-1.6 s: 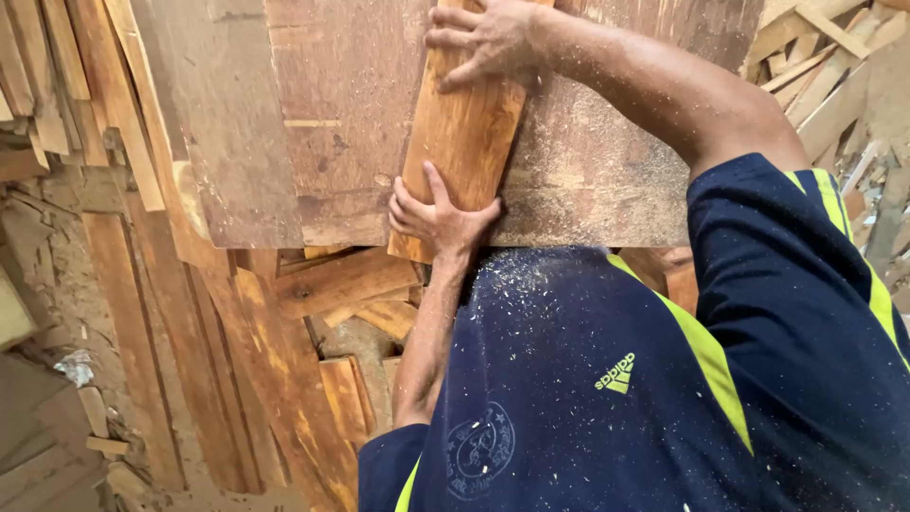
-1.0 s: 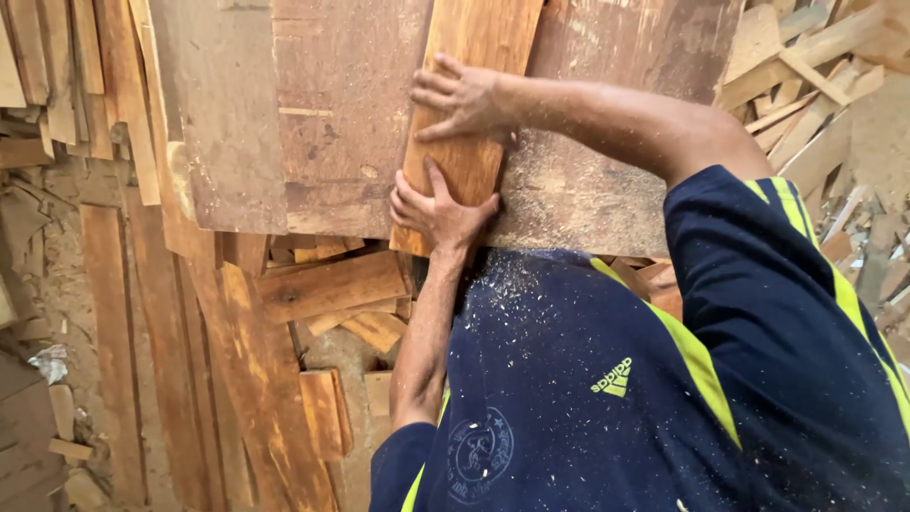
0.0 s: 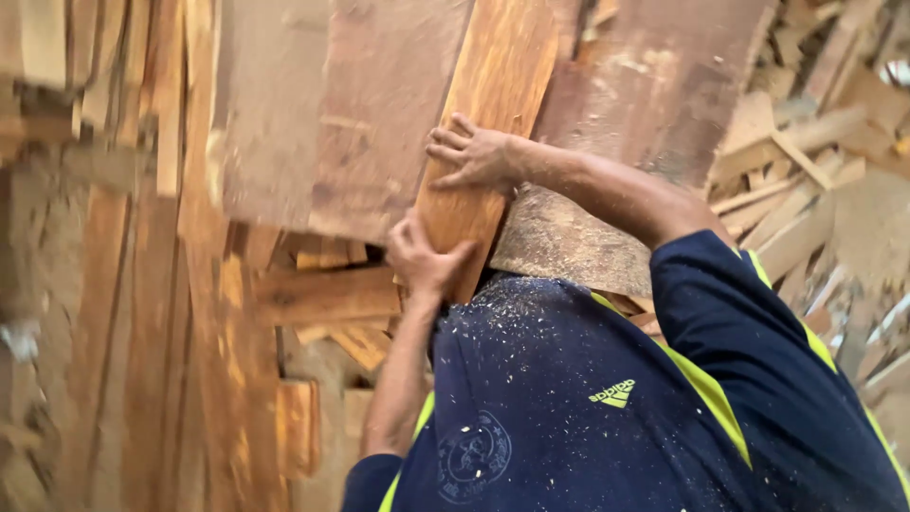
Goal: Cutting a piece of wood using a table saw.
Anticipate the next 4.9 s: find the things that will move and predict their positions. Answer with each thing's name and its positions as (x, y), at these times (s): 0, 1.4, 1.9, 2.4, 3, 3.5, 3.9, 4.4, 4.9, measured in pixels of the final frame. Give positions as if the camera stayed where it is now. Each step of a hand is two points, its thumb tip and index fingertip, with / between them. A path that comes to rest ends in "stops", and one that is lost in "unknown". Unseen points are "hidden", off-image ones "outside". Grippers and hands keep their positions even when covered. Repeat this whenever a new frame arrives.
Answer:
orange-brown wooden board: (483, 135) (236, 358) (236, 358) (236, 358) (236, 358) (236, 358) (236, 358) hidden hidden
brown wooden board with a dark knot: hidden (223, 258) (223, 258) (216, 248) (207, 237) (246, 219) (187, 182) (170, 311) outside
left hand: (476, 242)/(413, 207) (221, 353)/(243, 350) (341, 259)/(342, 267) unknown
right hand: (516, 209)/(427, 191) (384, 233)/(383, 179) unknown

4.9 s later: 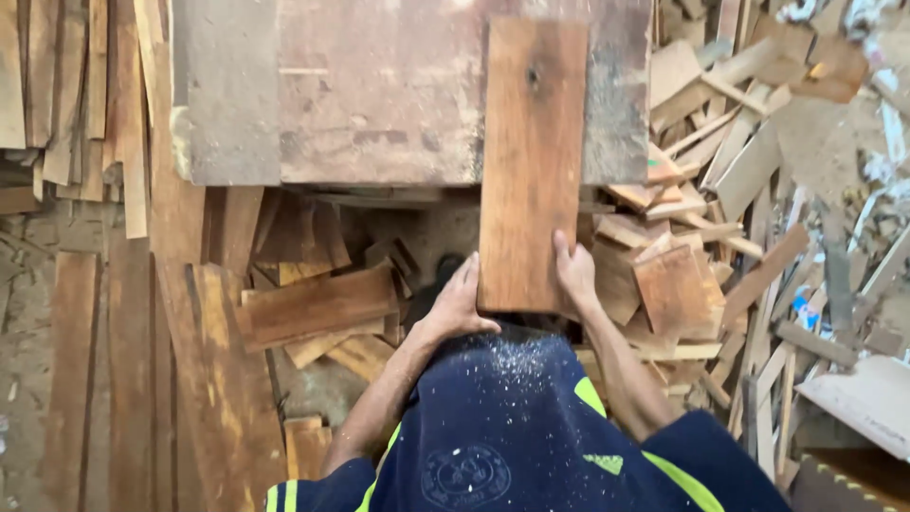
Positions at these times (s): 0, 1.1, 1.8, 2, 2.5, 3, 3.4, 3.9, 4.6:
brown wooden board with a dark knot: (530, 165) (513, 83) outside outside outside outside outside outside outside
left hand: (496, 324)/(473, 253) (486, 262)/(477, 210) (490, 217)/(483, 167) (493, 208)/(483, 155) (496, 178)/(485, 121) (500, 144)/(487, 83) (502, 99)/(486, 50) (482, 67)/(484, 65) (479, 15)/(482, 18)
right hand: (555, 240)/(559, 252) (554, 267)/(555, 212) (554, 228)/(561, 168) (554, 217)/(562, 156) (557, 185)/(564, 123) (560, 149)/(566, 85) (533, 111)/(544, 49) (539, 84)/(544, 38) (538, 24)/outside

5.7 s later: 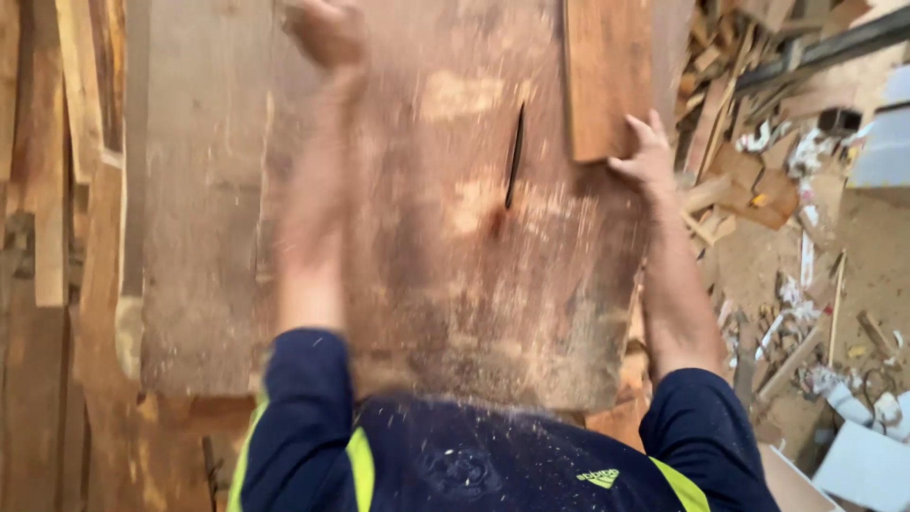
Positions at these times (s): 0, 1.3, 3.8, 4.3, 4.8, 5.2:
brown wooden board with a dark knot: (609, 64) (505, 384) (385, 235) (393, 235) (388, 227) (401, 220)
right hand: (603, 165)/(627, 117) (519, 426)/(517, 373) (432, 270)/(376, 206) (443, 273)/(377, 211) (453, 257)/(390, 199) (457, 235)/(382, 194)

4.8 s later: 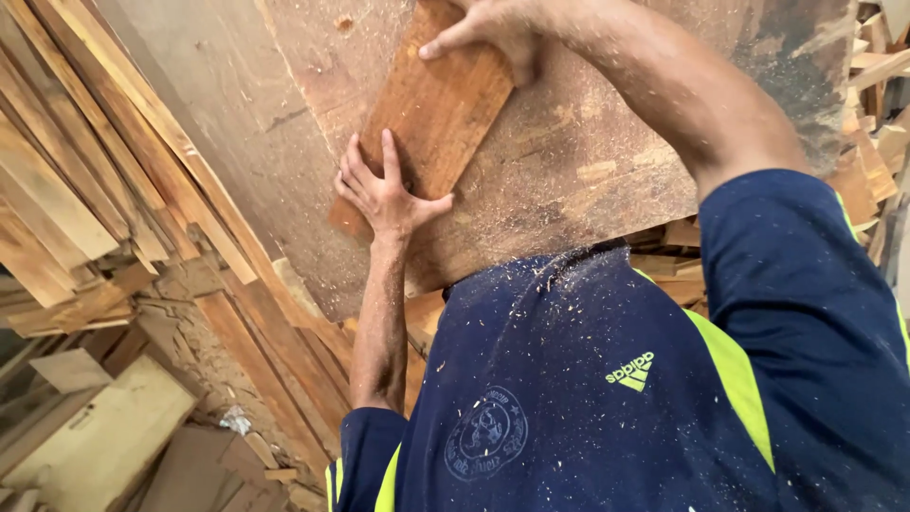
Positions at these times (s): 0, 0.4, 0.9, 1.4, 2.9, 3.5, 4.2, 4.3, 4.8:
brown wooden board with a dark knot: (441, 100) (450, 82) (435, 91) (418, 63) (471, 103) (480, 110) (493, 121) (494, 117) (521, 124)
left hand: (453, 193)/(385, 133) (423, 213)/(366, 127) (384, 206)/(346, 110) (373, 179)/(334, 80) (463, 221)/(402, 164) (481, 223)/(420, 175) (512, 217)/(447, 180) (519, 211)/(453, 175) (554, 221)/(484, 196)
right hand: (534, 96)/(427, 62) (527, 64)/(414, 61) (492, 130)/(407, 55) (481, 107)/(399, 23) (522, 156)/(412, 126) (536, 156)/(429, 137) (562, 149)/(455, 142) (566, 139)/(458, 138) (590, 145)/(478, 162)

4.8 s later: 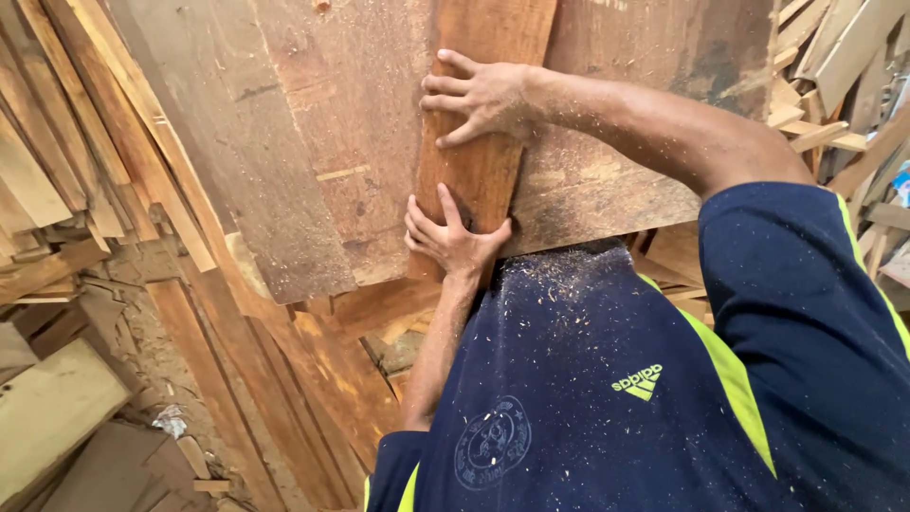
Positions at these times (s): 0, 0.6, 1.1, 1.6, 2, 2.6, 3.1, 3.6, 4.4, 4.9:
brown wooden board with a dark knot: (481, 117) (510, 107) (510, 112) (444, 253) (398, 373) hidden hidden hidden hidden hidden
reddish-brown wooden board: hidden hidden hidden hidden hidden (392, 304) (425, 282) (322, 355) (473, 324) (571, 304)
left hand: (506, 217)/(439, 182) (553, 197)/(481, 174) (561, 191)/(481, 180) (485, 302)/(484, 286) (447, 384)/(446, 361) (428, 348)/(430, 345) (445, 278)/(450, 273) (386, 368)/(384, 371) (462, 374)/(416, 350) (545, 385)/(529, 362)
right hand: (541, 144)/(437, 147) (570, 118)/(472, 140) (572, 103)/(482, 118) (484, 285)/(465, 263) (460, 325)/(433, 309) (599, 292)/(591, 278) (647, 303)/(654, 289) (500, 346)/(487, 316) (511, 321)/(515, 318) (593, 374)/(590, 354)

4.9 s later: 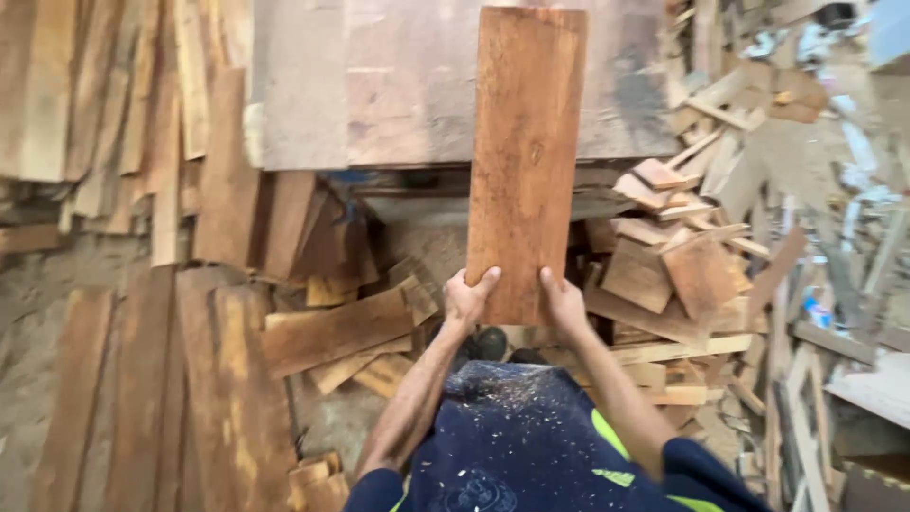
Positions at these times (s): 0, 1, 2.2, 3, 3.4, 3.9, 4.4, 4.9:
reddish-brown wooden board: (525, 165) (581, 108) (579, 88) (574, 35) (570, 9) outside outside outside
left hand: (497, 271)/(483, 268) (550, 231)/(535, 176) (549, 195)/(536, 139) (544, 153)/(530, 94) (540, 128)/(528, 70) (545, 93)/(525, 31) (523, 67)/(524, 65) (522, 45)/(519, 44)
right hand: (544, 266)/(542, 273) (608, 234)/(608, 184) (607, 199)/(607, 150) (598, 152)/(602, 102) (593, 126)/(599, 77) (582, 90)/(589, 44) (567, 79)/(570, 39) (563, 47)/(568, 5)

